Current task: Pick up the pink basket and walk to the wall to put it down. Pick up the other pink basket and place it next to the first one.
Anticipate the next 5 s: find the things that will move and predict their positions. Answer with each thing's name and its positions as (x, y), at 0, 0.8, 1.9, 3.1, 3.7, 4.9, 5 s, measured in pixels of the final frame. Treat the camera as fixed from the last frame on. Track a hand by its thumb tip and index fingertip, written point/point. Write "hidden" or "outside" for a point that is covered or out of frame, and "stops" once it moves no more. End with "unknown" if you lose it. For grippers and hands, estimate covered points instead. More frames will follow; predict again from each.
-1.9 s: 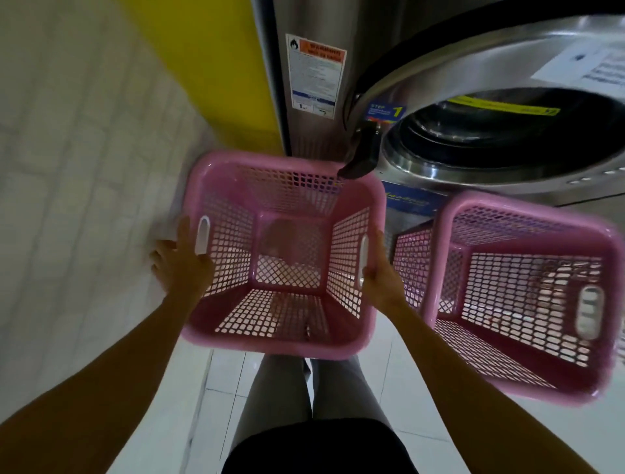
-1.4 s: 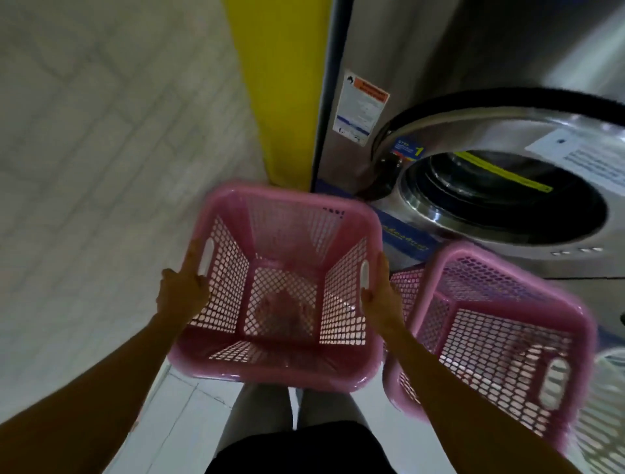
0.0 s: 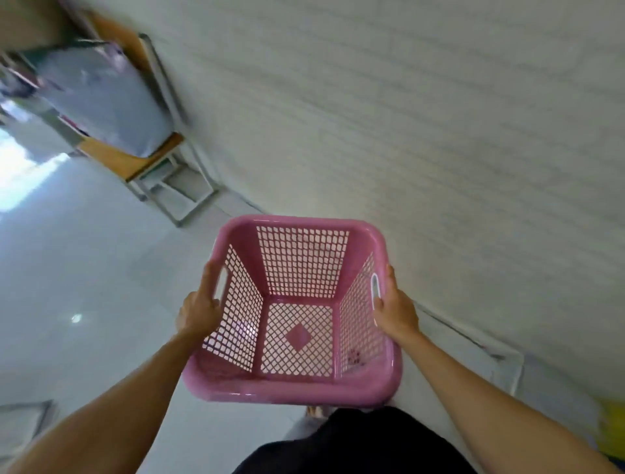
pink square laundry basket: (296, 311) (227, 258) (238, 231) (254, 228) (256, 220) stops
left hand: (221, 304)/(211, 256) (149, 233)/(144, 198) (183, 185)/(184, 180) (202, 184)/(206, 183) (198, 205)/(209, 209) outside outside
right hand: (379, 296)/(395, 263) (287, 226)/(301, 198) (260, 220)/(274, 221) (258, 222)/(261, 225) (224, 236)/(226, 241) outside outside

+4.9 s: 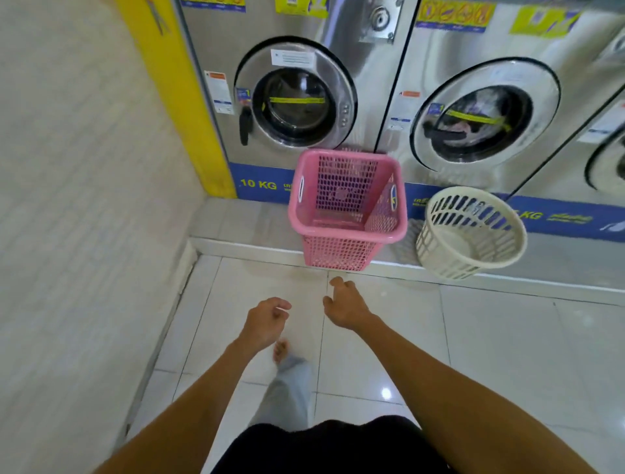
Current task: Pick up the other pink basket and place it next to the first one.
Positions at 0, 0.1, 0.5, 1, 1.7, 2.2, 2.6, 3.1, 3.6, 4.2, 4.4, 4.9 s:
pink square laundry basket: (347, 207) (347, 207) (347, 207) (347, 207) (335, 232) (327, 244) (306, 260) (279, 334) (211, 454) (144, 470) (144, 468) (133, 460)
left hand: (282, 315)/(291, 311) (282, 297)/(292, 293) (300, 232)/(304, 229) (300, 200)/(301, 202) (300, 196)/(297, 170) (288, 204)/(274, 180) (260, 242)/(232, 222) (233, 396)/(181, 399) outside outside outside outside
right hand: (326, 299)/(333, 283) (335, 283)/(343, 269) (364, 232)/(369, 231) (385, 208)/(389, 209) (394, 205)/(400, 182) (388, 190)/(388, 167) (342, 185)/(334, 167) (282, 246)/(261, 230) (199, 351)/(165, 334) (122, 376)/(89, 368) (122, 383)/(87, 379) (123, 395)/(97, 385)

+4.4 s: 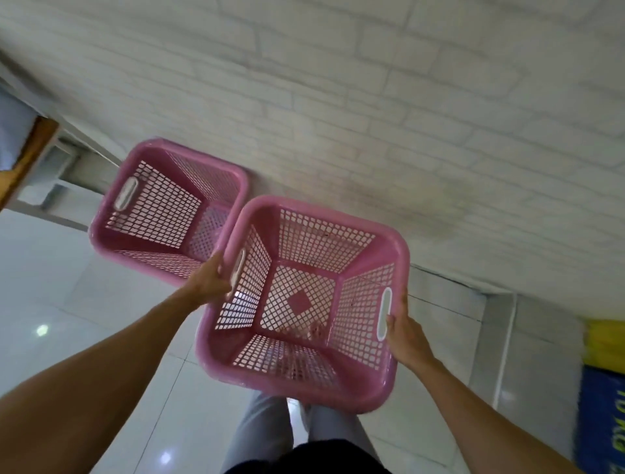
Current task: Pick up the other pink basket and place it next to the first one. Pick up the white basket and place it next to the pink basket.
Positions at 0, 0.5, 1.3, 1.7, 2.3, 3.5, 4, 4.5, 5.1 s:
pink square laundry basket: (305, 301) (310, 276) (306, 265) (302, 257) stops
left hand: (225, 291)/(222, 254) (247, 254)/(249, 249) (260, 275)/(263, 242) (289, 327)/(301, 314) outside outside outside outside outside
right hand: (388, 311)/(398, 281) (366, 280)/(381, 256) (352, 283)/(372, 269) (347, 347)/(375, 335) outside outside outside outside outside

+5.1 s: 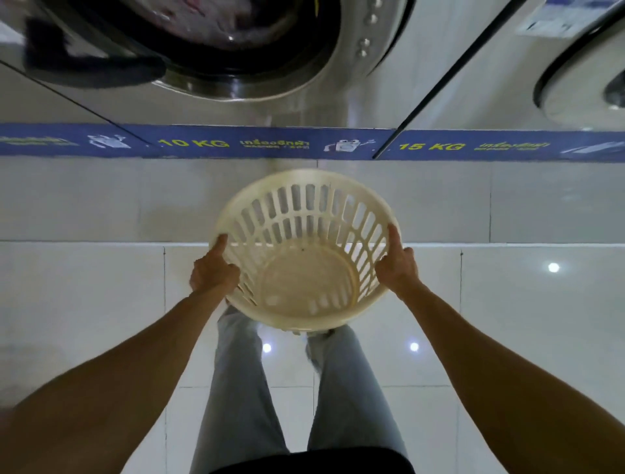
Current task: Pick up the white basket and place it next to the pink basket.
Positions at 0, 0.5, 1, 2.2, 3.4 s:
white round laundry basket: (307, 252) (251, 275) (124, 339) outside (22, 351)
left hand: (233, 260)/(223, 233) (129, 355)/(109, 315) outside outside outside
right hand: (375, 258)/(390, 223) (322, 276)/(330, 221) (116, 317)/(68, 266) outside outside

